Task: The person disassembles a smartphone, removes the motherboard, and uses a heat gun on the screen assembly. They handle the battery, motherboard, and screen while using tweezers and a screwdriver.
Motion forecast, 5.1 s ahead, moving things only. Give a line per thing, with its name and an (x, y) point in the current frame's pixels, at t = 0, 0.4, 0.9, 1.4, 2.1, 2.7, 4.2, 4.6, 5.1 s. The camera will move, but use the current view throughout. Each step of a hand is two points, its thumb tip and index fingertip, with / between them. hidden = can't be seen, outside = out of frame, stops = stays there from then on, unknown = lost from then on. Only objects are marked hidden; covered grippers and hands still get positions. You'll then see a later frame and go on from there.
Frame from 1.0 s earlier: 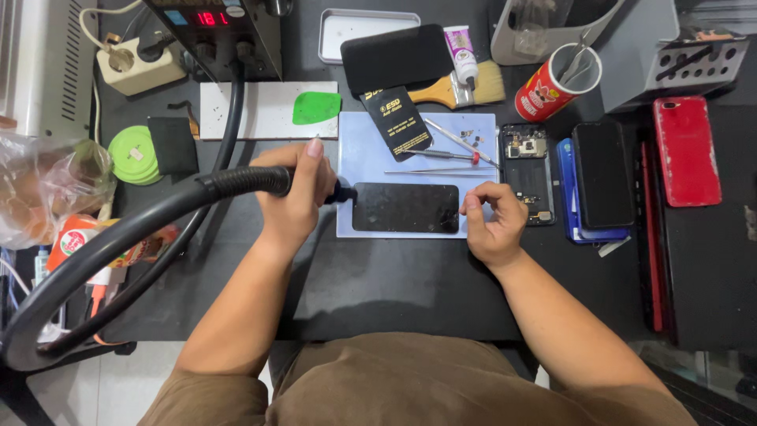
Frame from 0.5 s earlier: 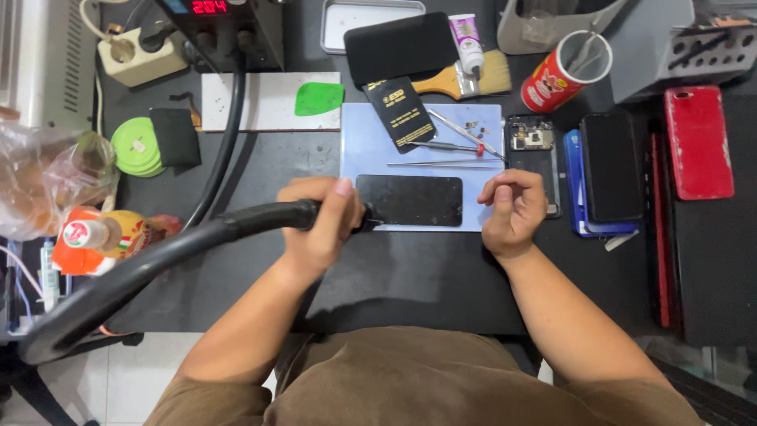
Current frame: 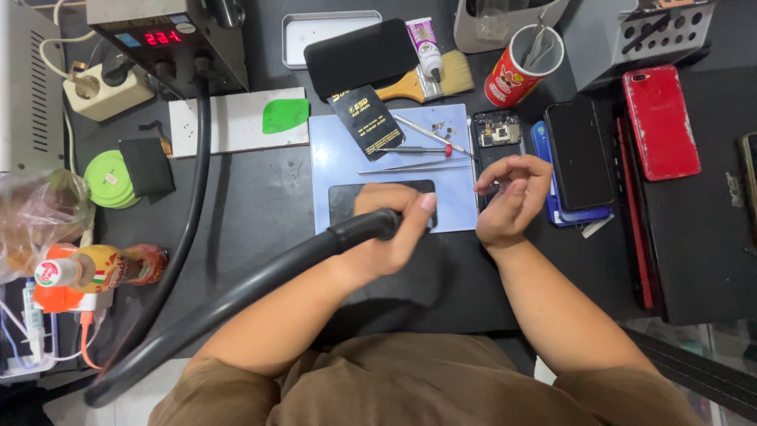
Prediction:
black heat gun handpiece with hose: (388, 222) (404, 188) (398, 204) (395, 210) (277, 213) (350, 172) (267, 202) (274, 232) (353, 222)
left hand: (430, 198)/(408, 233) (448, 162)/(422, 199) (441, 177)/(416, 212) (437, 182)/(405, 212) (297, 175)/(294, 220) (381, 136)/(378, 180) (281, 165)/(281, 210) (292, 196)/(286, 239) (385, 194)/(370, 235)
right hand: (519, 180)/(513, 160) (528, 182)/(517, 160) (531, 181)/(518, 159) (519, 178)/(498, 154) (499, 185)/(473, 165) (507, 189)/(484, 168) (514, 189)/(493, 167) (516, 189)/(493, 167) (522, 189)/(499, 165)

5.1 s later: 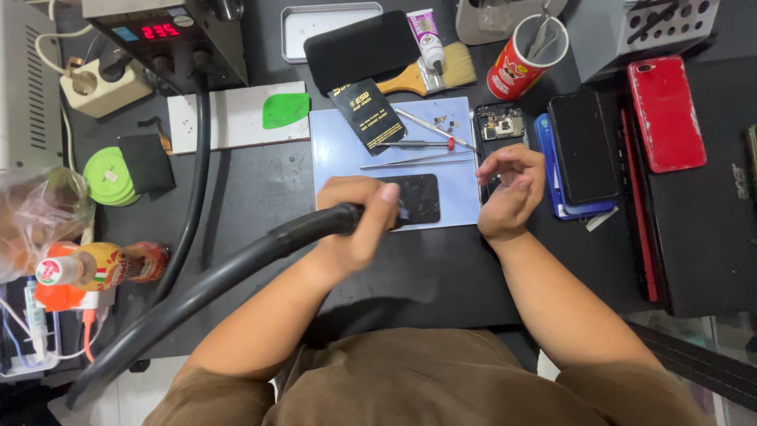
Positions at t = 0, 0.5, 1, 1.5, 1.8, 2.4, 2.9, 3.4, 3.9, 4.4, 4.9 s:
black heat gun handpiece with hose: (358, 217) (413, 190) (362, 171) (271, 198) (279, 228) (344, 219) (404, 211) (387, 171) (277, 177) (302, 213) (401, 194)
left hand: (390, 188)/(375, 229) (455, 165)/(426, 202) (395, 139)/(385, 181) (281, 161)/(277, 210) (293, 194)/(287, 241) (376, 190)/(359, 231) (448, 190)/(414, 217) (426, 143)/(408, 182) (299, 138)/(293, 187) (334, 183)/(327, 227) (446, 175)/(419, 211)
right hand: (528, 182)/(505, 158) (536, 179)/(512, 155) (539, 178)/(513, 154) (534, 176)/(509, 155) (534, 177)/(509, 155) (536, 179)/(511, 155) (540, 180)/(515, 156) (540, 179)/(513, 156) (538, 177)/(512, 155) (538, 178)/(516, 155) (547, 186)/(528, 154)

